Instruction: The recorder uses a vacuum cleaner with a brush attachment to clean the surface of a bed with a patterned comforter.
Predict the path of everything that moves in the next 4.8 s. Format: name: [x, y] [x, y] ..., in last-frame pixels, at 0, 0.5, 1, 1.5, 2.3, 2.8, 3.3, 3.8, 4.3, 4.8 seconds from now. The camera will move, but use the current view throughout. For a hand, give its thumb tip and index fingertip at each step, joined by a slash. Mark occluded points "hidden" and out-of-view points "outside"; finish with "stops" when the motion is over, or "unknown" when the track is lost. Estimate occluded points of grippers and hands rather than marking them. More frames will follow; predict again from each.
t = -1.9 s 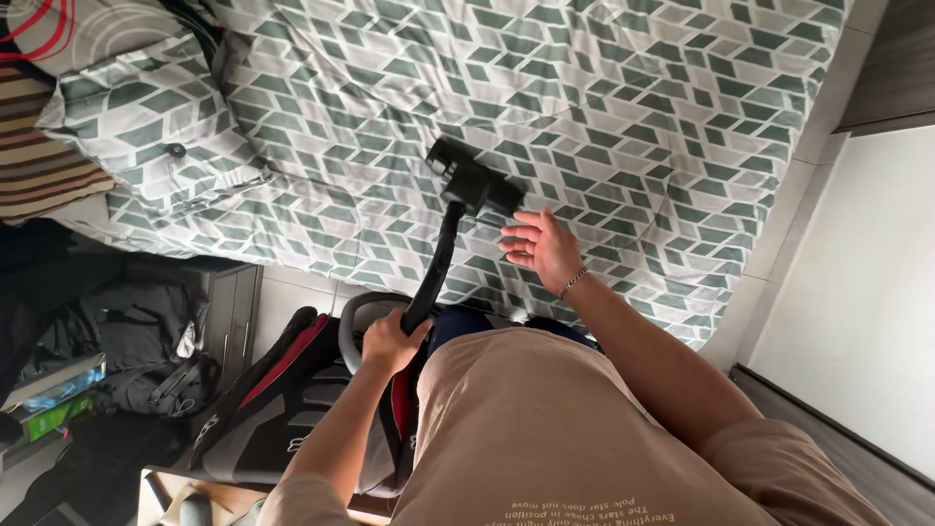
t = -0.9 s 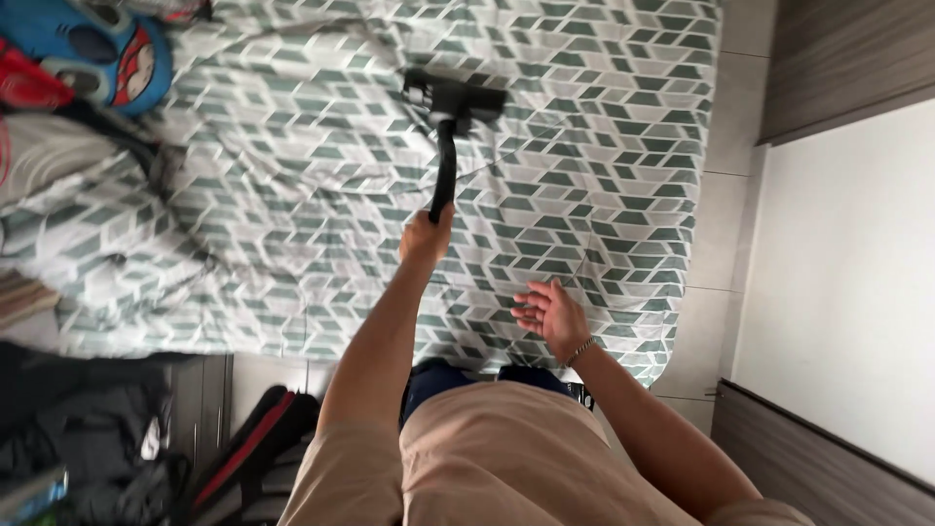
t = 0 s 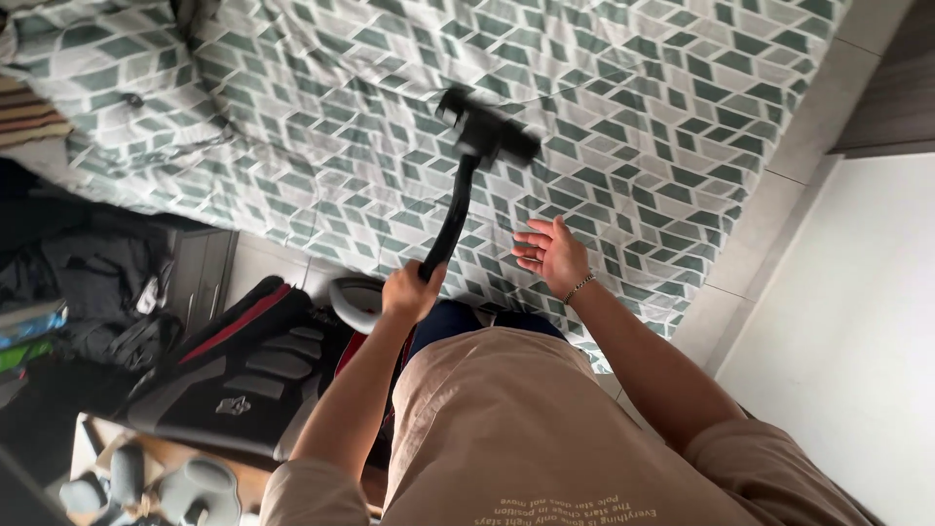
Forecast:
black vacuum wand with brush head and grey hose: [466, 172] [545, 15] [497, 81] [421, 255] [532, 60] [511, 106] [455, 252] [566, 140] [612, 131] [541, 286]
left hand: [443, 267]/[423, 273] [535, 81]/[510, 99] [475, 168]/[457, 175] [392, 350]/[378, 354] [519, 140]/[494, 146] [491, 196]/[471, 203] [407, 377]/[392, 353] [537, 244]/[516, 234] [582, 222]/[558, 218] [513, 404]/[491, 385]
right hand: [562, 216]/[527, 223] [610, 258]/[574, 253] [560, 249]/[525, 248] [509, 253]/[482, 266] [610, 279]/[576, 273] [494, 265]/[504, 232] [426, 329]/[422, 325] [542, 255]/[526, 223] [595, 244]/[576, 211] [520, 381]/[493, 378]

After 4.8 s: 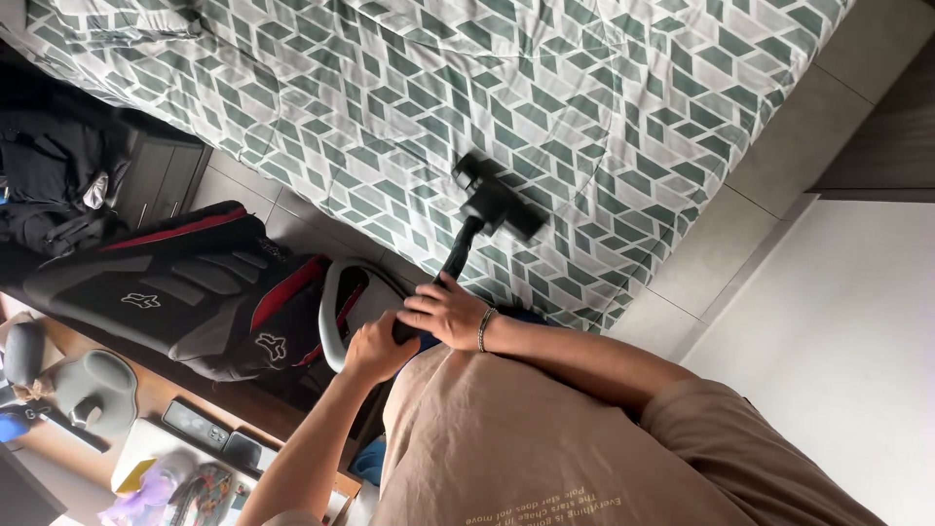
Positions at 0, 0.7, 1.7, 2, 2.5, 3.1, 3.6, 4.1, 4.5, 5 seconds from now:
black vacuum wand with brush head and grey hose: [470, 232] [599, 105] [476, 240] [443, 285] [545, 226] [587, 212] [516, 332] [559, 315] [637, 259] [719, 186]
left hand: [417, 341]/[401, 322] [546, 187]/[523, 172] [430, 334]/[417, 319] [389, 377]/[381, 361] [505, 297]/[488, 284] [550, 298]/[529, 285] [480, 423]/[461, 410] [516, 399]/[498, 381] [595, 336]/[570, 330] [677, 285]/[646, 275]
right hand: [430, 322]/[402, 311] [556, 223]/[546, 182] [460, 321]/[447, 287] [421, 363]/[404, 336] [511, 321]/[512, 285] [571, 324]/[583, 286] [505, 398]/[496, 367] [538, 388]/[534, 355] [602, 366]/[605, 327] [688, 302]/[695, 259]

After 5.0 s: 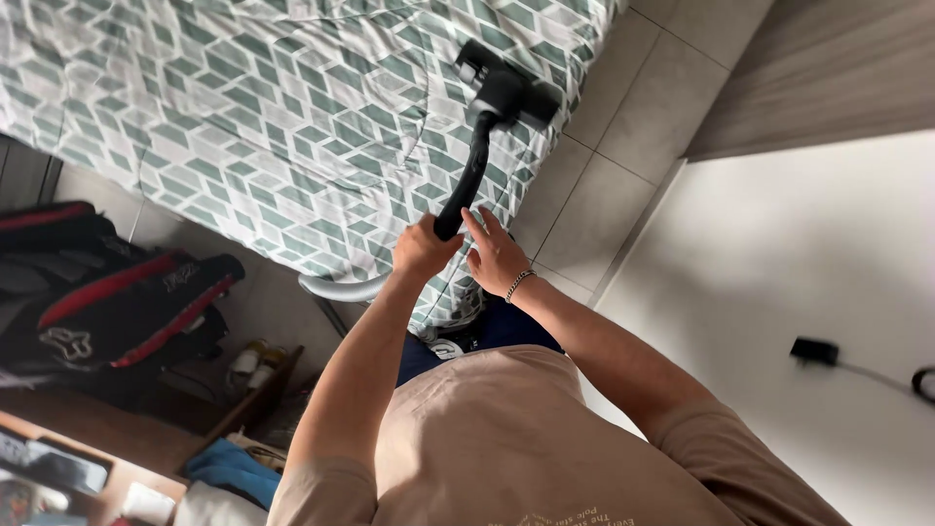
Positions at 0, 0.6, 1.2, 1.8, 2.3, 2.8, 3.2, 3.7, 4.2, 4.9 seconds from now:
black vacuum wand with brush head and grey hose: [482, 131] [387, 268] [471, 123] [522, 45] [454, 208] [502, 129] outside outside [502, 90] [517, 120]
left hand: [462, 237]/[438, 231] [356, 379]/[340, 374] [450, 234]/[430, 232] [508, 172]/[478, 172] [461, 337]/[432, 336] [494, 251]/[466, 249] [569, 93]/[525, 75] [465, 246]/[446, 244] [587, 291]/[589, 299] [707, 226]/[738, 227]
right hand: [472, 254]/[467, 207] [390, 342]/[355, 323] [459, 218]/[431, 200] [507, 139]/[489, 133] [453, 299]/[430, 303] [500, 220]/[479, 218] [566, 73]/[551, 65] outside [557, 115]/[538, 121] [539, 128]/[522, 132]

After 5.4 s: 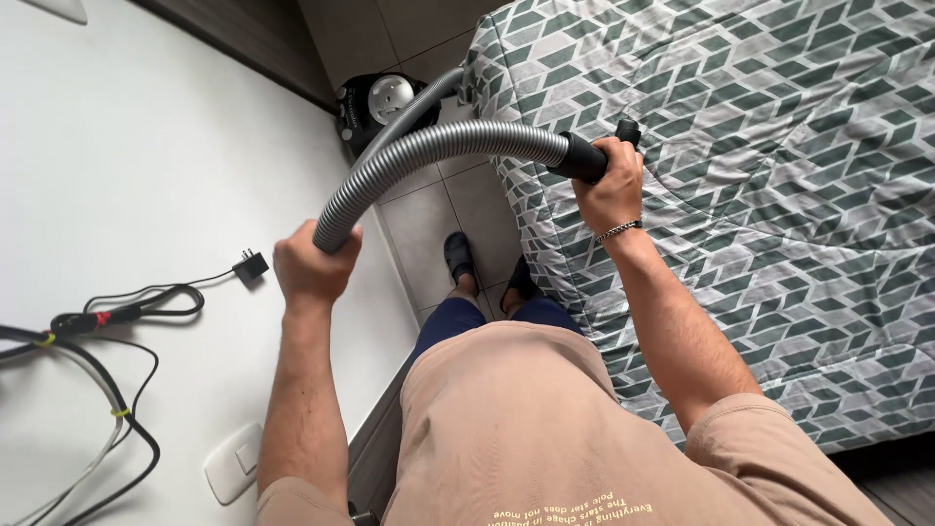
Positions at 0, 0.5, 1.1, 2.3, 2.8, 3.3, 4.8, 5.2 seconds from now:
black vacuum wand with brush head and grey hose: [599, 158] [615, 174] [580, 246] [648, 354] [727, 316] [853, 290] [880, 305] [788, 322]
black and silver vacuum canister: [383, 113] [371, 136] [366, 192] [405, 157] stops
left hand: [355, 229]/[334, 250] [366, 193]/[347, 220] [368, 271]/[358, 293] [557, 420]/[553, 400] [629, 373]/[626, 347] [820, 312]/[797, 287] [826, 330]/[791, 306] [700, 358]/[670, 331]
right hand: [578, 170]/[590, 150] [602, 182]/[619, 158] [574, 236]/[588, 226] [614, 415]/[618, 388] [734, 415]/[756, 397] [745, 441]/[765, 428] [731, 450]/[744, 437] [700, 427]/[703, 413]

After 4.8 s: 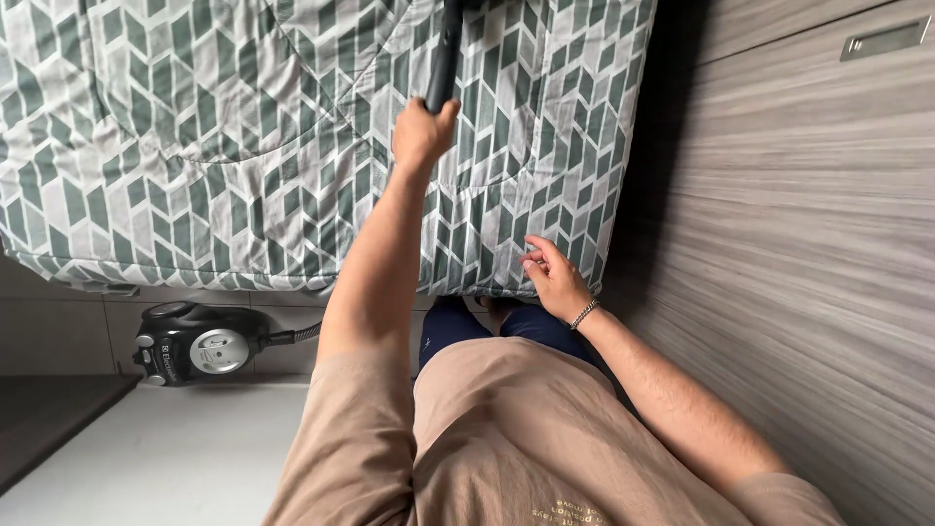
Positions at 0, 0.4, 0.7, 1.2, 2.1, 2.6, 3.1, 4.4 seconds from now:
black vacuum wand with brush head and grey hose: [449, 37] [439, 131] [443, 277] [491, 257] [535, 135] [570, 141] [558, 157] [607, 150]
black and silver vacuum canister: [202, 345] [202, 345] [202, 345] [202, 345] [202, 345] [202, 345] [247, 361] [409, 325]
left hand: [455, 104]/[428, 115] [438, 238]/[411, 242] [455, 378]/[436, 384] [500, 356]/[475, 364] [527, 277]/[504, 240] [449, 335]/[430, 335] [549, 390]/[548, 401] [637, 258]/[601, 233]
right hand: [527, 264]/[527, 239] [501, 275]/[496, 257] [495, 317]/[488, 308] [544, 324]/[535, 316] [527, 205]/[519, 214] [574, 158]/[568, 166] [541, 190]/[541, 198] [596, 236]/[591, 245]

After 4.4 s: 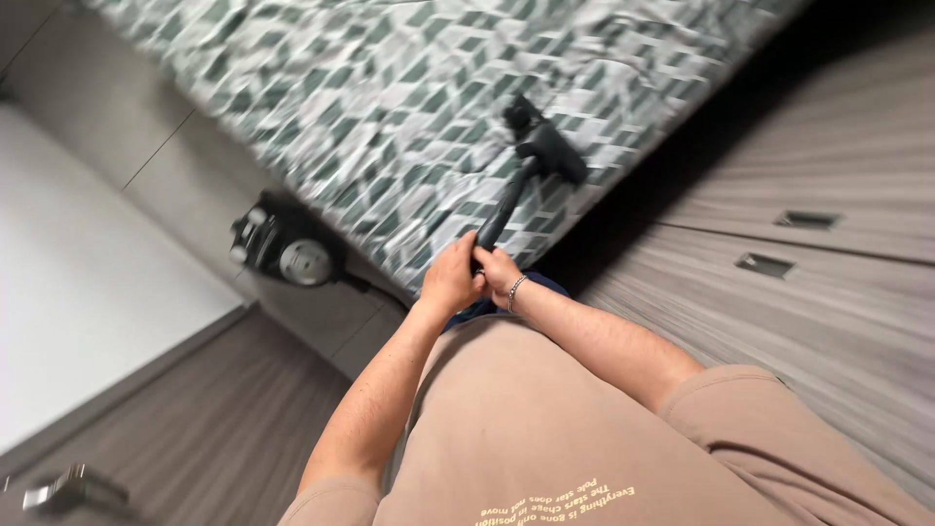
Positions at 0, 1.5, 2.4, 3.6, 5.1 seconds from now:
black vacuum wand with brush head and grey hose: [523, 175] [730, 7] [630, 78] [686, 12] outside
left hand: [482, 275]/[470, 233] [696, 80]/[655, 89] [595, 175]/[567, 170] [654, 97]/[623, 94] [527, 45]/[519, 5]
right hand: [472, 247]/[464, 255] [705, 45]/[705, 30] [599, 151]/[588, 138] [654, 87]/[645, 56] outside

